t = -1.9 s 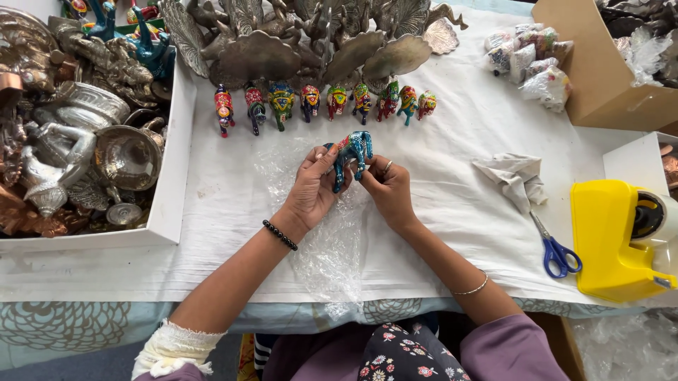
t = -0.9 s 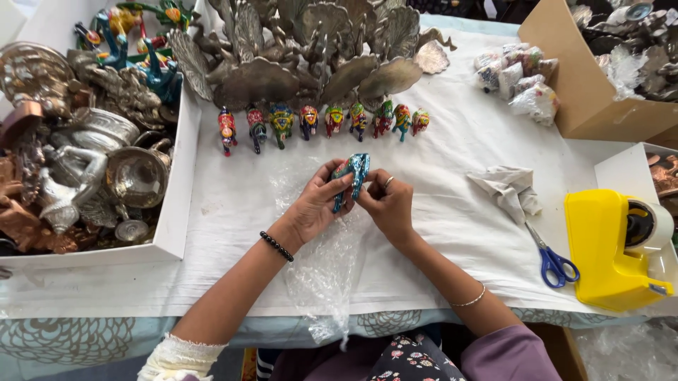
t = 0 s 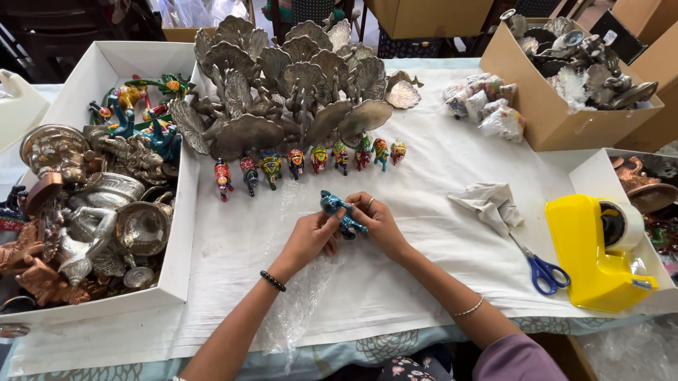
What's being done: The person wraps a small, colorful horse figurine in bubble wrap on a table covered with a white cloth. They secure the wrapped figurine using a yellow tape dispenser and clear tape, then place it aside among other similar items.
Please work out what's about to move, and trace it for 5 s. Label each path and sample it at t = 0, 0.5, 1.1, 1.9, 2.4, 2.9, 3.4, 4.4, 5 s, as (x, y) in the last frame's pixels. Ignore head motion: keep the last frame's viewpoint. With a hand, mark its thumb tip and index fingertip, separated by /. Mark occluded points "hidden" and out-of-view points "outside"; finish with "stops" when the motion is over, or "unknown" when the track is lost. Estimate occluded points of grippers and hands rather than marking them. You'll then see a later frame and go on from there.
teal painted horse figurine: (341, 213) (319, 214) (319, 212) (349, 205) (363, 196) (388, 171) (381, 178) (350, 222) (351, 230)
clear bubble wrap sheet: (299, 270) (299, 270) (299, 270) (299, 270) (324, 262) (347, 251) (340, 257) stops
left hand: (341, 213)/(340, 228) (317, 202)/(317, 201) (316, 202)/(312, 192) (333, 218)/(328, 186) (359, 259)/(361, 232) (359, 262)/(351, 249) (347, 240)/(353, 254) (340, 250)/(316, 200) (297, 256)/(315, 253)
right hand: (350, 207)/(345, 207) (332, 240)/(323, 214) (333, 234)/(324, 207) (342, 222)/(342, 206) (350, 217)/(348, 199) (375, 187)/(373, 180) (371, 188)/(380, 174) (372, 239)/(347, 204) (380, 285)/(371, 283)

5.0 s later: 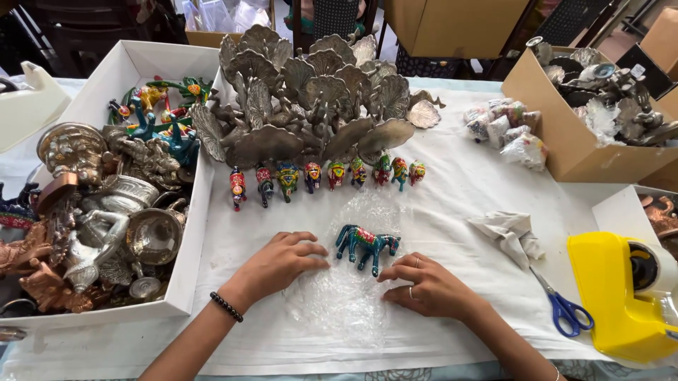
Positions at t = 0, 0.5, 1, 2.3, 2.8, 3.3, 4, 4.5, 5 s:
teal painted horse figurine: (367, 244) (367, 244) (367, 244) (368, 247) (368, 250) (368, 256) stops
clear bubble wrap sheet: (355, 275) (365, 271) (364, 245) (369, 236) (369, 244) (370, 251) stops
left hand: (308, 268)/(327, 267) (312, 309)/(333, 295) (330, 246)/(332, 253) (351, 250)/(353, 232) (354, 249)/(351, 236) (343, 252)/(347, 242) (337, 254)/(351, 241) (345, 249)/(349, 244) (347, 250)/(349, 232)
right hand: (391, 304)/(382, 301) (416, 297)/(407, 295) (407, 246)/(406, 247) (384, 208)/(384, 201) (400, 227)/(396, 226) (403, 244)/(394, 241) (411, 235)/(399, 236) (404, 234)/(399, 241) (403, 241)/(401, 233)

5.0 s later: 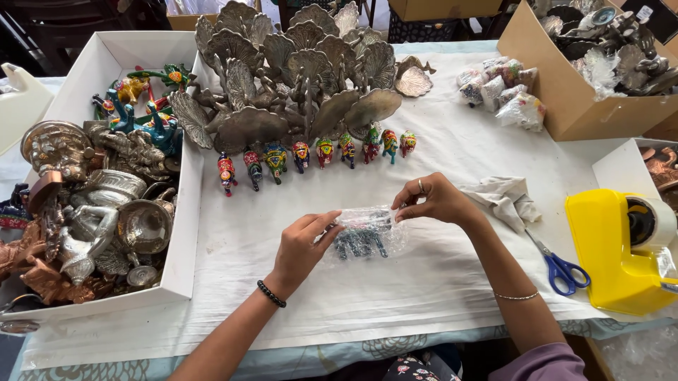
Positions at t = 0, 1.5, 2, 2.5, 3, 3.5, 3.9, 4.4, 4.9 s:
strip of clear tape: hidden hidden hidden (663, 253) (672, 257) (667, 257) (662, 264) (668, 260) (668, 267)
left hand: (341, 230)/(341, 212) (353, 261)/(363, 243) (353, 261)/(364, 244) (351, 264)/(361, 246) (351, 264)/(361, 247) (349, 263)/(357, 247) stops
right hand: (398, 217)/(396, 210) (626, 254)/(620, 245) (675, 254)/outside (664, 260)/outside outside (674, 267)/outside (677, 279)/outside outside outside

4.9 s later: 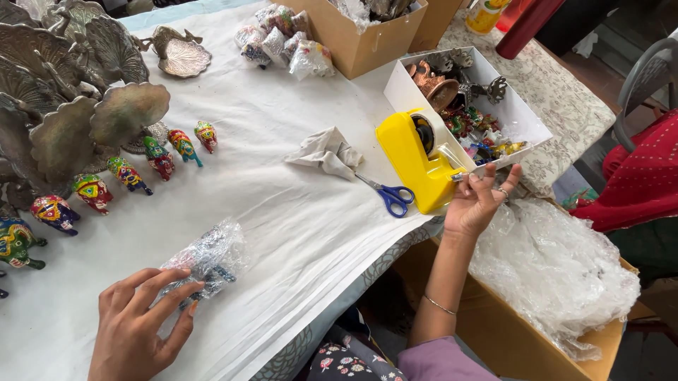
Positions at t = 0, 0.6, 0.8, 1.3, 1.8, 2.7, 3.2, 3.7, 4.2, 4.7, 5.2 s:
teal painted horse figurine: (208, 266) (205, 265) (205, 264) (205, 264) (208, 263) (191, 278) stops
clear bubble wrap sheet: (210, 260) (207, 260) (207, 259) (207, 259) (211, 258) (190, 272) (186, 275) (184, 275) (182, 276) (190, 272) (187, 271)
strip of clear tape: (453, 162) (453, 169) (455, 168) (455, 169) (464, 176) (178, 262) (167, 260) (162, 269) (164, 282) hidden hidden
right hand: (475, 178)/(517, 166) (465, 184)/(492, 164) (462, 185)/(484, 165) (458, 187)/(478, 165) (462, 183)/(481, 161) (184, 260)/(174, 250) (164, 256)/(159, 244) (160, 274)/(155, 255) (167, 293)/(158, 268) (215, 254)/(166, 267) (227, 254)/(193, 279)

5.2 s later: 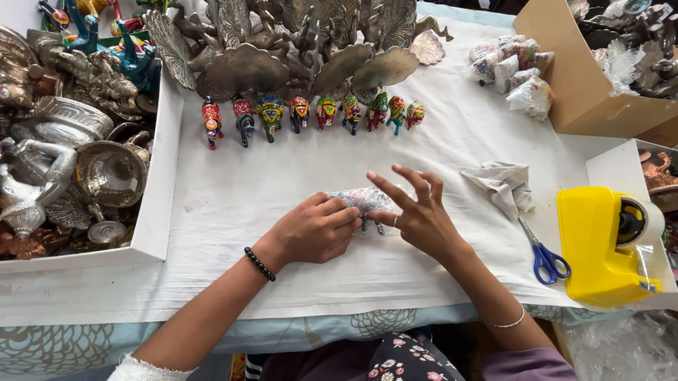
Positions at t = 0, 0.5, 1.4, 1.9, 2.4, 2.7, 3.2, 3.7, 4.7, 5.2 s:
clear bubble wrap sheet: (361, 207) (362, 208) (355, 202) (356, 200) stops
left hand: (347, 238)/(354, 225) (356, 243)/(366, 220) (325, 224)/(337, 210) (343, 230)/(346, 209) (329, 225)/(349, 214) (322, 232)/(345, 227) (340, 233)/(344, 227) (343, 238)/(344, 230) (349, 244)/(361, 233) (354, 242)/(371, 224)
right hand: (391, 214)/(361, 216) (397, 217)/(367, 217) (378, 244)/(361, 240) (353, 259)/(357, 237) (402, 237)/(393, 232) (391, 237)/(381, 235) (383, 247)/(374, 242) (369, 242)/(372, 237) (376, 244)/(375, 229) (375, 243)/(374, 223)

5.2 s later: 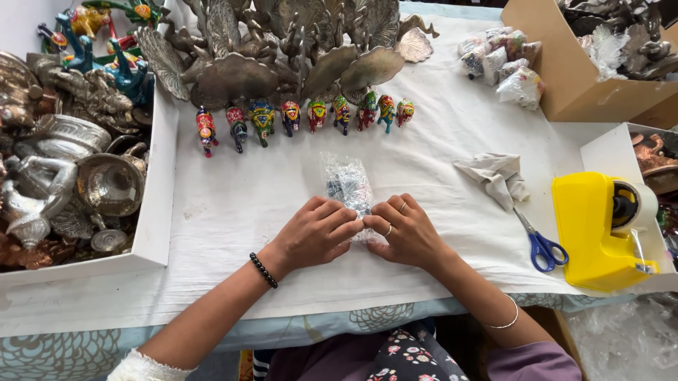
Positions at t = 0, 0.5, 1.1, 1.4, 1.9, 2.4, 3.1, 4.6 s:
left hand: (348, 241)/(363, 223) (348, 233)/(361, 217) (348, 224)/(364, 223) (350, 227)/(361, 231) (353, 233)/(360, 229) (349, 229)/(356, 223) (339, 220)/(353, 218) (346, 214)/(346, 209)
right hand: (370, 241)/(367, 221) (376, 231)/(378, 210) (377, 218)/(386, 203) (375, 220)/(384, 205) (376, 222)/(386, 205) (381, 221)/(373, 206) (378, 211)/(376, 196) (373, 216)/(370, 203)

